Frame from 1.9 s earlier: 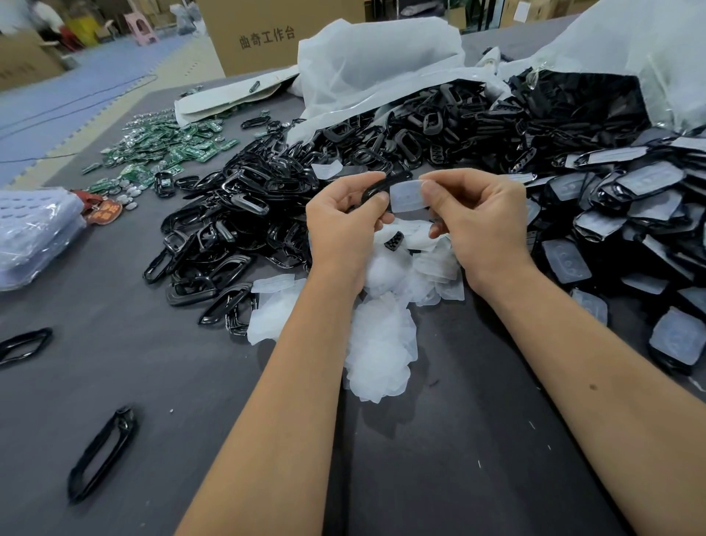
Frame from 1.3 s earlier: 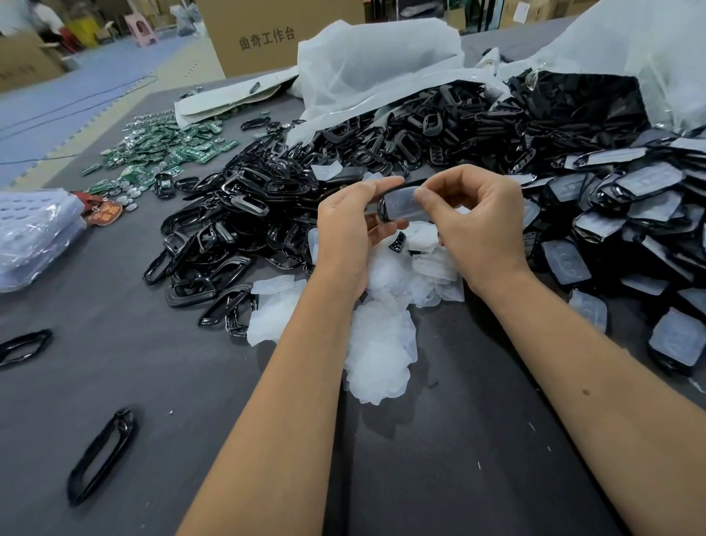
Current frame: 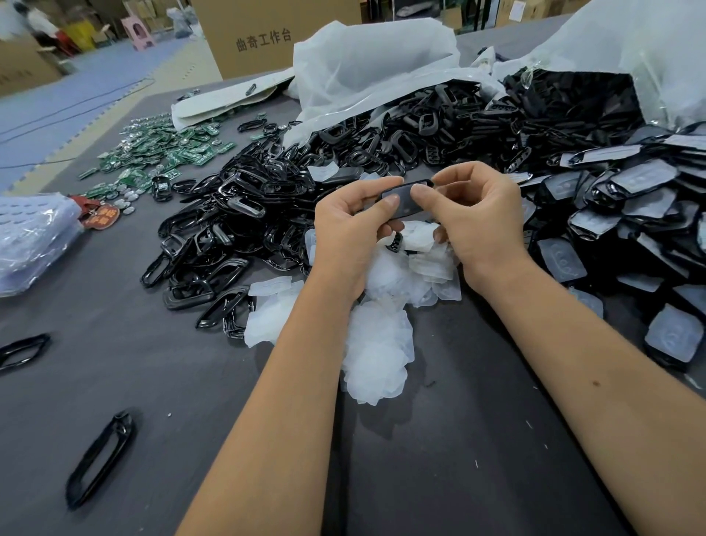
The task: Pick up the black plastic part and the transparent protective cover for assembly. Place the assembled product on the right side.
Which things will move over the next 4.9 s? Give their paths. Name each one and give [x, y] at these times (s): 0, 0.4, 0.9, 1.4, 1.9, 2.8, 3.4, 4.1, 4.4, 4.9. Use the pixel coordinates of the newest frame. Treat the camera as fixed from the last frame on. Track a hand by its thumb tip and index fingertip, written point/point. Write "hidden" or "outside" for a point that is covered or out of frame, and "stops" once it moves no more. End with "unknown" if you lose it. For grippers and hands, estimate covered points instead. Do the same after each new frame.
black plastic key fob shell: [404, 200] [407, 199] [407, 201] [406, 201] [401, 202] [395, 182] [397, 193] [408, 196] [522, 148] [648, 169]
translucent protective cover: [405, 201] [407, 202] [410, 202] [408, 203] [401, 204] hidden hidden hidden hidden [650, 163]
left hand: [392, 205]/[399, 186] [400, 201]/[407, 185] [398, 201]/[401, 188] [398, 201]/[404, 188] [393, 207]/[398, 194] [381, 187]/[393, 188] [385, 192]/[399, 195] [387, 196]/[404, 199] [494, 143]/[514, 166] [632, 170]/[625, 180]
right hand: [414, 189]/[432, 190] [411, 193]/[429, 200] [430, 189]/[415, 202] [414, 196]/[412, 198] [414, 197]/[421, 179] [415, 196]/[402, 182] [413, 203]/[406, 182] [425, 206]/[421, 180] [557, 154]/[530, 129] [703, 148]/[642, 148]

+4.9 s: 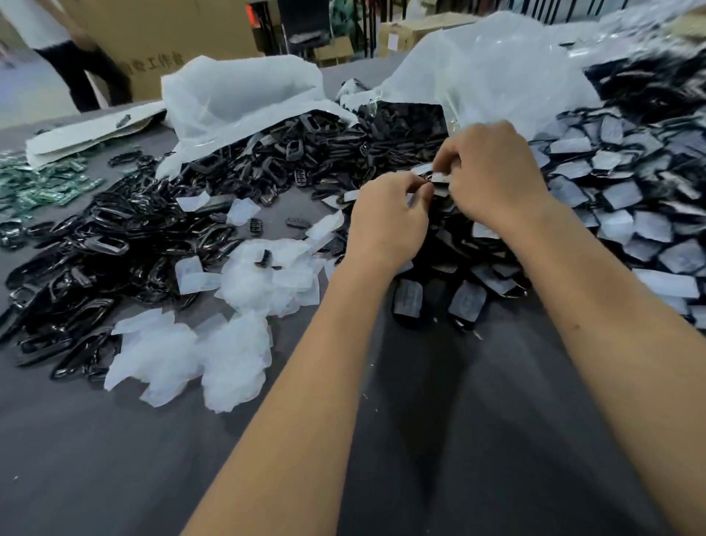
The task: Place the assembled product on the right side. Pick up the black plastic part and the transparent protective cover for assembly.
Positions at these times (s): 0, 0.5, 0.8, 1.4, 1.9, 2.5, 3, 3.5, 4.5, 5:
black plastic key fob shell: hidden hidden [226, 243] [252, 237] [259, 256] [250, 243] [256, 233] [265, 232] [267, 237] [269, 231]
small black button insert: hidden hidden hidden [280, 221] [287, 218] [276, 222] [268, 226] [266, 231] stops
left hand: [422, 183]/[424, 190] [209, 249]/[227, 235] [215, 256]/[216, 247] [220, 241]/[215, 236] [275, 264]/[267, 239] [235, 228]/[239, 220] [231, 228]/[236, 223] [243, 245]/[258, 233] [251, 246]/[263, 234] [259, 238]/[259, 227]
right hand: [466, 163]/[433, 165] [314, 220]/[294, 219] [291, 233]/[267, 234] [274, 226]/[285, 217] [294, 208]/[304, 217] [282, 208]/[292, 221] [283, 233]/[273, 220] [275, 225]/[281, 220] [274, 228]/[280, 229] [266, 227]/[290, 218]

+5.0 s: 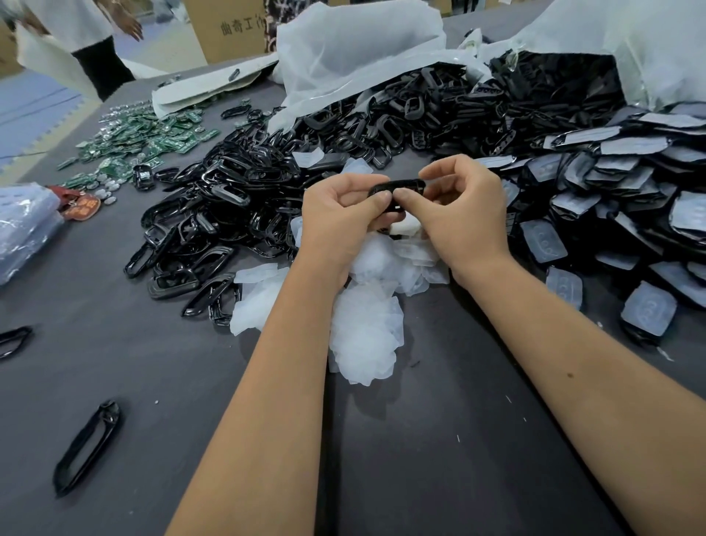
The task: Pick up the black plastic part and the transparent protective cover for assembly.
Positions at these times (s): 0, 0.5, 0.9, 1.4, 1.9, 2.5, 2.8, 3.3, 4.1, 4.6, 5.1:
black plastic key fob shell: [396, 195] [395, 196] [389, 193] [330, 171] [333, 176] [367, 189] [371, 187] [382, 196] [387, 198] [390, 196] [396, 194]
small black button insert: [396, 196] [395, 198] [390, 194] [336, 170] [338, 173] [374, 188] hidden hidden hidden hidden hidden
left hand: [384, 201]/[386, 189] [383, 204]/[385, 192] [381, 204]/[379, 190] [329, 183]/[321, 173] [330, 187]/[322, 178] [361, 198]/[362, 180] [371, 196]/[367, 180] [361, 188]/[386, 182] [377, 203]/[383, 187] stops
right hand: [396, 190]/[421, 182] [405, 200]/[404, 199] [404, 189]/[407, 184] [376, 218]/[387, 190] [389, 190]/[384, 194] [416, 167]/[406, 168] [400, 187]/[408, 170] [396, 189]/[405, 190] [400, 185]/[411, 194] [401, 185]/[421, 190] [403, 192]/[410, 187]

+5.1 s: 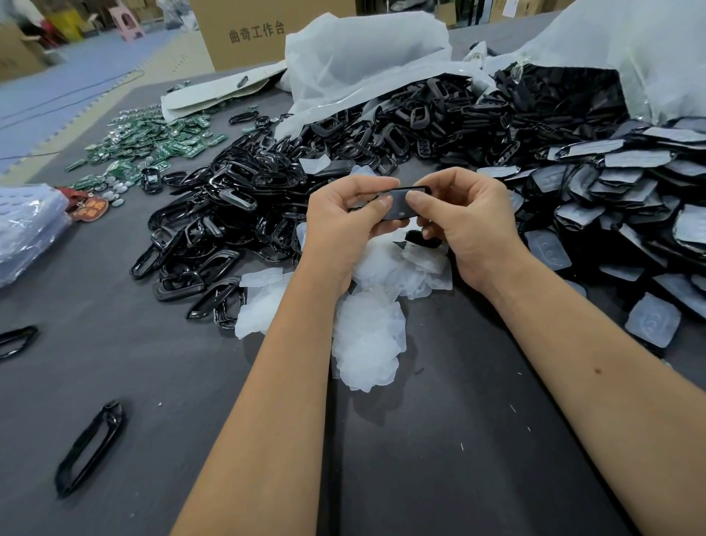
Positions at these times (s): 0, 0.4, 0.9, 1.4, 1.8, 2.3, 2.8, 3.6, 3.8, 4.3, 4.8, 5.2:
black plastic key fob shell: [402, 202] [404, 202] [402, 202] [399, 199] [397, 203] [395, 204] [393, 202] [391, 203] [393, 203] [392, 204] [394, 207] [368, 195]
translucent protective cover: [402, 203] [405, 203] [404, 203] [400, 200] [397, 204] [396, 205] [394, 203] [392, 204] [394, 204] [393, 205] [394, 208] [369, 191]
left hand: [383, 206]/[393, 191] [391, 205]/[398, 193] [390, 207]/[395, 193] [390, 202]/[392, 190] [391, 209]/[389, 191] [382, 202]/[386, 194] [382, 206]/[386, 191] [379, 210]/[386, 194] [386, 204]/[386, 195] [382, 206]/[385, 194] [382, 205]/[383, 196] [349, 173]/[365, 191]
right hand: [408, 200]/[416, 195] [402, 202]/[409, 195] [421, 193]/[405, 191] [416, 195]/[410, 192] [414, 190]/[406, 201] [415, 192]/[409, 201] [415, 189]/[408, 198] [412, 191]/[406, 199] [414, 191]/[407, 200] [413, 192]/[407, 203] [410, 198]/[406, 193] [382, 205]/[382, 197]

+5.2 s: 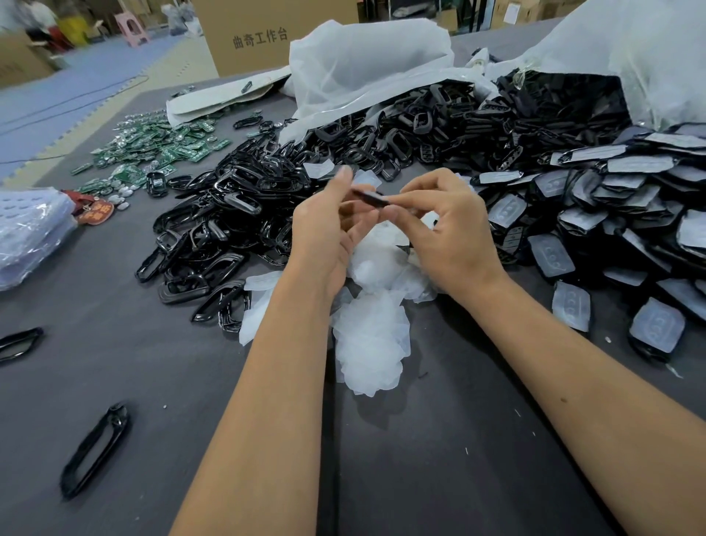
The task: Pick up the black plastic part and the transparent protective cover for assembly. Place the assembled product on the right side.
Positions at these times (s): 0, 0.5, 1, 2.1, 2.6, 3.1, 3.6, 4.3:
black plastic key fob shell: [372, 199] [395, 185] [393, 192] [550, 147] [652, 135] hidden hidden hidden
left hand: [353, 178]/[369, 195] [380, 185]/[388, 185] [380, 191]/[389, 194] [527, 121]/[540, 160] [589, 142]/[568, 190] [393, 172]/[390, 164] [386, 134]/[377, 151] [383, 233]/[396, 194]
right hand: [386, 209]/[386, 201] [410, 189]/[395, 193] [405, 210]/[404, 195] [585, 153]/[560, 137] [700, 122]/[656, 117] [465, 165]/[460, 163] [468, 147]/[455, 140] [420, 215]/[422, 199]

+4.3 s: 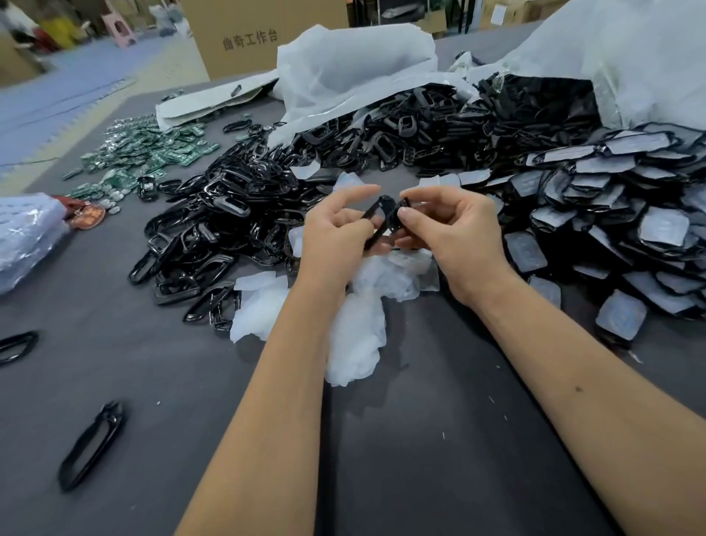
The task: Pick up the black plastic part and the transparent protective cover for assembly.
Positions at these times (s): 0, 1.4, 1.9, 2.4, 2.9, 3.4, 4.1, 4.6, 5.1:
black plastic key fob shell: [377, 220] [396, 212] [399, 214] [365, 188] [334, 172] [339, 176] [341, 176] [359, 172] [374, 198]
small black button insert: [399, 214] [401, 213] [401, 215] [370, 186] [337, 170] [342, 173] [345, 174] [362, 170] [377, 196]
left hand: [367, 233]/[379, 195] [390, 217]/[388, 204] [394, 225]/[388, 211] [356, 204]/[349, 193] [334, 190]/[319, 186] [342, 191]/[326, 186] [345, 191]/[331, 186] [359, 189]/[344, 183] [377, 209]/[363, 205]
right hand: [402, 215]/[403, 200] [412, 213]/[424, 192] [407, 219]/[415, 213] [392, 224]/[406, 213] [359, 265]/[370, 255] [379, 213]/[390, 233] [385, 210]/[409, 248] [384, 235]/[378, 238] [389, 213]/[388, 220]

